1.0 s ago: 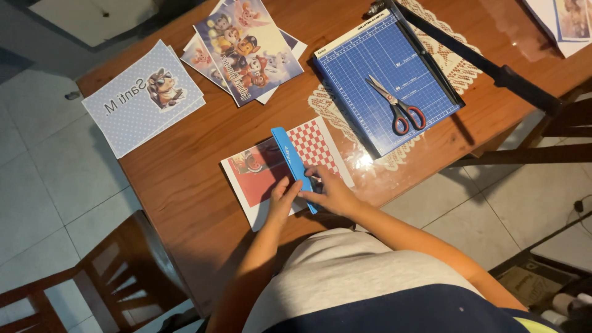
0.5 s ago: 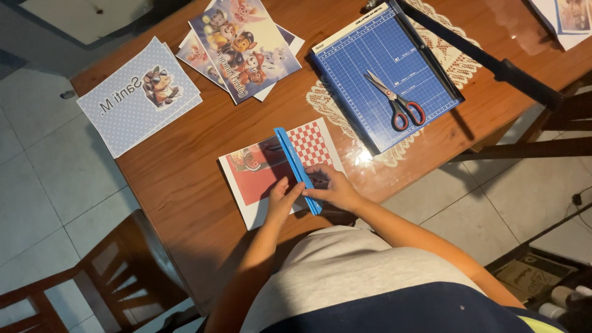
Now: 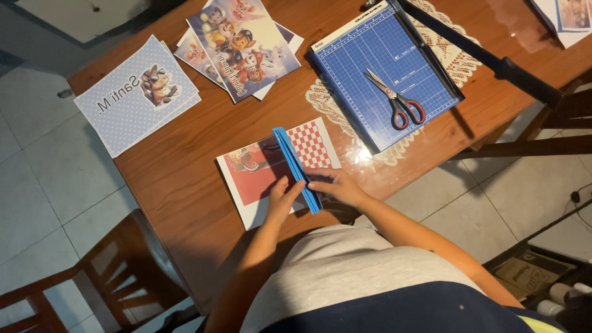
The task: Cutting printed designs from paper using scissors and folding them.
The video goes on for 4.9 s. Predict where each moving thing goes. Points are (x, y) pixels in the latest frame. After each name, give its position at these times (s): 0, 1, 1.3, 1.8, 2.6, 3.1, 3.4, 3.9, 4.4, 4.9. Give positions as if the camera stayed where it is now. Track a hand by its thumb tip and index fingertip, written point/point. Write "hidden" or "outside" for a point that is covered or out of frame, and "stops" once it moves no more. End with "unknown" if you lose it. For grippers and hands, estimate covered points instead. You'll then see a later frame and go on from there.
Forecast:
blue folded paper strip: (297, 170) (297, 152) (244, 131) (159, 97) hidden hidden hidden hidden hidden hidden
red zigzag patterned sheet: hidden (379, 105) (372, 113) (202, 113) (136, 100) stops
paper stack with red car print: (275, 175) (275, 175) (275, 175) (275, 175) (275, 175) (278, 177) (249, 186) (240, 190) (235, 183) (235, 183)
left hand: (306, 180)/(292, 175) (307, 189)/(309, 174) (324, 183)/(309, 168) (190, 156)/(189, 161) (152, 137)/(148, 140) (302, 218)/(303, 194) (276, 220)/(276, 199) (276, 157)/(272, 139) (252, 71)/(215, 89) (247, 86)/(223, 95)
right hand: (308, 187)/(305, 173) (435, 126)/(438, 130) (434, 135)/(435, 141) (342, 157)/(338, 150) (356, 183)/(356, 175) (334, 192)/(343, 174) (308, 200)/(312, 176) (390, 174)/(387, 168) (430, 152)/(424, 148) (298, 55)/(296, 41)

